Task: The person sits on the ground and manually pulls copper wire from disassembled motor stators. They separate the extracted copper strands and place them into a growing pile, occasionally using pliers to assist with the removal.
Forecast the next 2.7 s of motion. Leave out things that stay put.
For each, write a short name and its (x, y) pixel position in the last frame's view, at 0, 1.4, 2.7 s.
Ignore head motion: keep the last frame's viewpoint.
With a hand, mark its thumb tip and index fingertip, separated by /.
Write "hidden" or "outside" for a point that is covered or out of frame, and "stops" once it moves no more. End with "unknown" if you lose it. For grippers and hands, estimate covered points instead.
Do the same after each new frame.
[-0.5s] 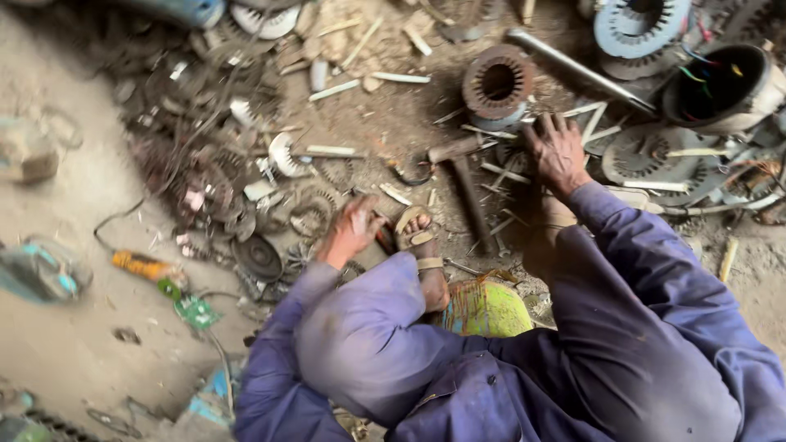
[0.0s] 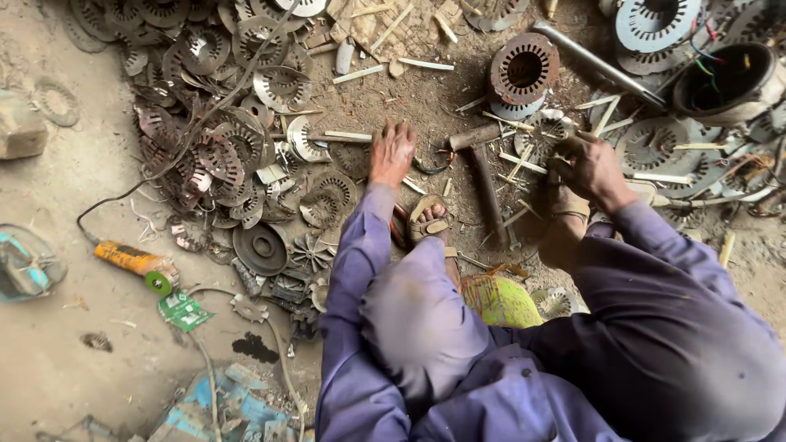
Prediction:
left hand: (399, 140)/(409, 120) (482, 269)/(511, 234) unknown
right hand: (550, 158)/(552, 148) (652, 267)/(627, 213) unknown

